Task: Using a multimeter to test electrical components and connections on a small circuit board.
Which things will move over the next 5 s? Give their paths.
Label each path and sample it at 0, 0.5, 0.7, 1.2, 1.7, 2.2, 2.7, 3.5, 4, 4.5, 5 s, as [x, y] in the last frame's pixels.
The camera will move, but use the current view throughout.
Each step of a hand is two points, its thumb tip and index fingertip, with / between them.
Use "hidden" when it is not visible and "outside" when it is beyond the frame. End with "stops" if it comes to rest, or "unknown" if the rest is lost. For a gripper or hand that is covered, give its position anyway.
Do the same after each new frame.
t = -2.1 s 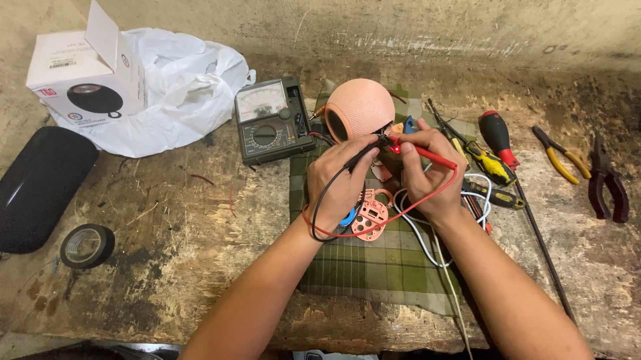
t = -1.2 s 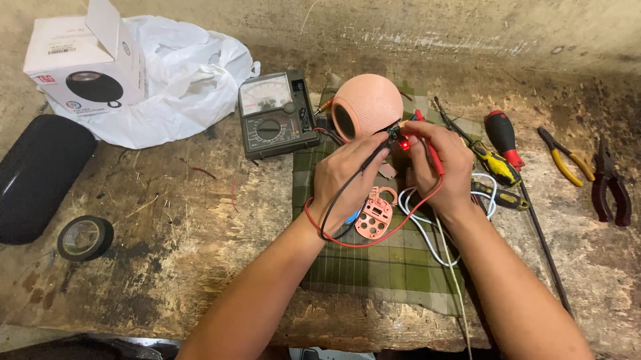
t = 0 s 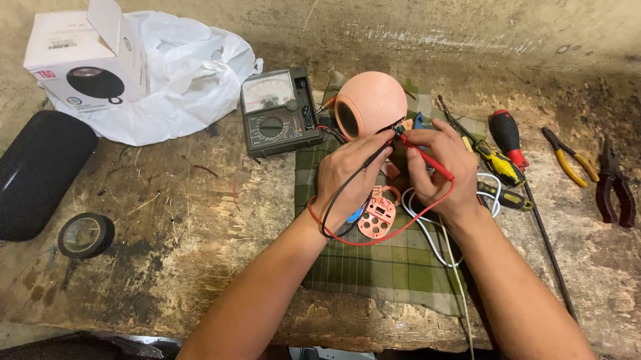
black multimeter probe: [376, 155] [377, 153] [376, 154] [377, 154] [377, 155] [376, 153] [359, 145] [361, 146] [361, 145] [359, 139] [357, 141]
red multimeter probe: [429, 160] [416, 164] [416, 164] [417, 164] [421, 165] [440, 153] [427, 150] stops
left hand: [387, 148]/[395, 135] [387, 148]/[397, 135] [388, 147]/[396, 134] [387, 147]/[397, 134] [386, 148]/[397, 134] [387, 148]/[391, 136] [376, 137]/[380, 126] [377, 135]/[381, 124] [378, 136]/[381, 127] [373, 131]/[377, 121] [372, 132]/[374, 123]
right hand: [410, 148]/[406, 140] [402, 151]/[402, 143] [400, 151]/[400, 142] [402, 150]/[402, 143] [405, 150]/[403, 141] [418, 139]/[419, 117] [401, 150]/[405, 127] [404, 149]/[410, 128] stops

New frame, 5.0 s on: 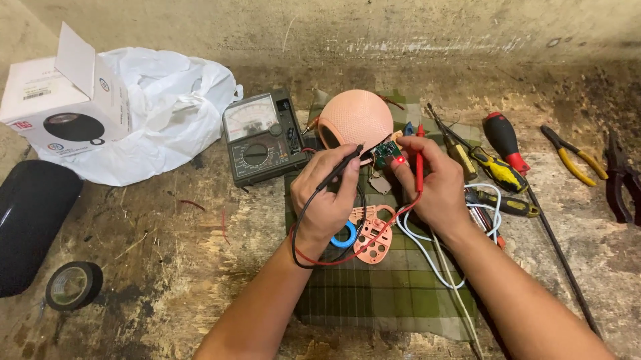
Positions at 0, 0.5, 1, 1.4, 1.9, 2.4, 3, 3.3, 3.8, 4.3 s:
red multimeter probe: [420, 163] [416, 172] [405, 177] [415, 167] [418, 164] [426, 156] [433, 150] stops
right hand: [392, 163]/[399, 139] [396, 163]/[399, 155] [382, 172]/[387, 169] [387, 171]/[394, 154] [383, 176]/[396, 151] [393, 171]/[408, 145] [399, 164]/[413, 136] stops

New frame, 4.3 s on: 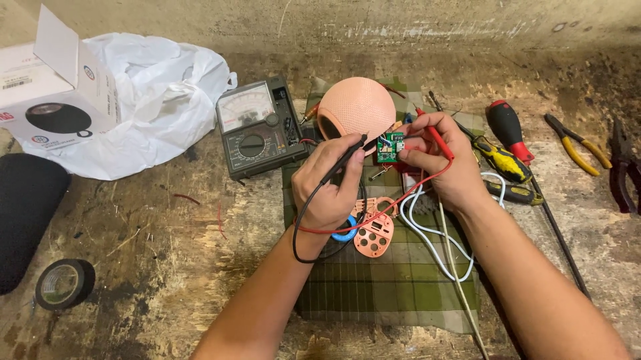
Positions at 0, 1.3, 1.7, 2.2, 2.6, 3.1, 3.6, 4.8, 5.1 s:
left hand: [360, 149]/[362, 135] [361, 150]/[363, 140] [365, 154]/[367, 142] [365, 154]/[367, 142] [367, 154]/[368, 142] [366, 153]/[370, 141] [363, 151]/[367, 142] [369, 154]/[370, 147] [371, 156]/[373, 149]

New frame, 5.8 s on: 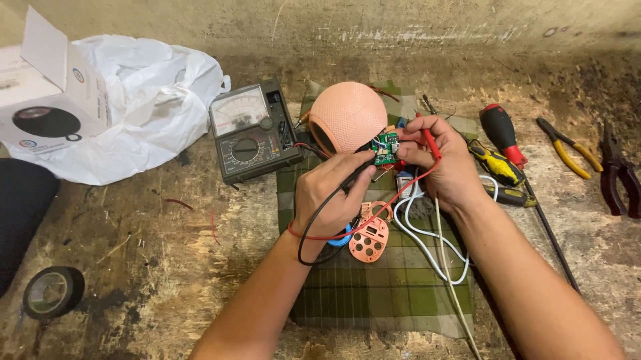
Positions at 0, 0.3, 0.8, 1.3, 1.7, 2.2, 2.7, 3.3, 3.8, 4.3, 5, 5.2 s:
black multimeter probe: [356, 173] [357, 174] [356, 173] [357, 173] [356, 172] [356, 171] [357, 172] [352, 172] [357, 175] [356, 174] [343, 172] [339, 157]
left hand: [371, 166]/[375, 156] [374, 168]/[378, 157] [373, 165]/[377, 157] [373, 166]/[377, 158] [373, 166]/[378, 157] [371, 162]/[375, 156] [375, 166]/[376, 159] [369, 162]/[376, 153] [373, 166]/[379, 158] [373, 165]/[379, 156] [356, 156]/[369, 138] [350, 149]/[358, 126]

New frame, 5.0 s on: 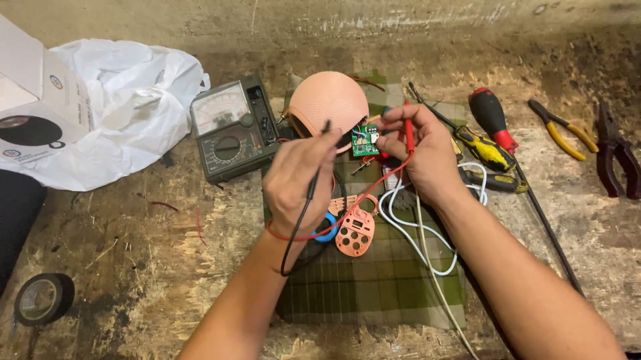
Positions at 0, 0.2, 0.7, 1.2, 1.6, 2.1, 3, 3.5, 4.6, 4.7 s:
black multimeter probe: [317, 165] [313, 150] [289, 125] [288, 131] [302, 166] [316, 174] [419, 118] [380, 152] [305, 149] [308, 148]
red multimeter probe: [409, 130] [410, 130] [402, 132] [399, 133] [403, 132] [411, 129] [446, 142] [411, 164] [425, 171] [435, 170]
left hand: [330, 149]/[341, 129] [324, 141]/[329, 117] [322, 138]/[295, 94] [326, 143]/[294, 98] [320, 151]/[320, 125] [329, 159]/[333, 148] [317, 285]/[331, 248] [231, 144]/[212, 150] [330, 152]/[339, 129] [327, 148]/[330, 128]
right hand: [378, 141]/[387, 115] [379, 141]/[389, 116] [371, 143]/[380, 120] [370, 148]/[380, 117] [373, 145]/[383, 115] [388, 125]/[391, 111] [430, 135]/[427, 121] [396, 158]/[390, 145] [403, 159]/[391, 120] [417, 157]/[406, 108]

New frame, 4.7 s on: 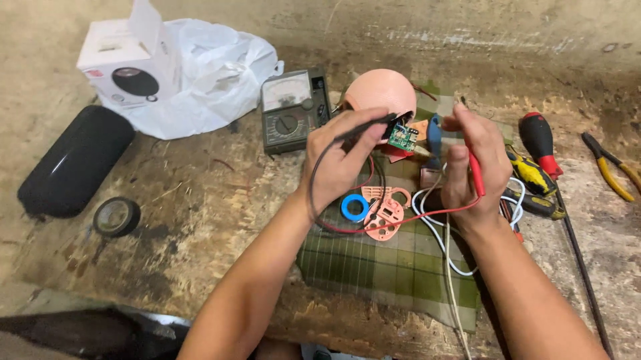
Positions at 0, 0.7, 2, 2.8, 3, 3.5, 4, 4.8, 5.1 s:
black multimeter probe: [365, 126] [374, 150] stops
red multimeter probe: [474, 165] [440, 163] [434, 164] [434, 165] [433, 165] [433, 164] [437, 165] [435, 165] [451, 162]
left hand: [381, 129]/[388, 112] [391, 143]/[396, 134] stops
right hand: [460, 149]/[457, 108] [412, 148]/[411, 140] [411, 147]/[407, 144] [411, 148]/[406, 145] [411, 148]/[406, 145] [411, 149]/[408, 145] [409, 148]/[409, 143] [407, 147]/[407, 140] [424, 141]/[424, 136]

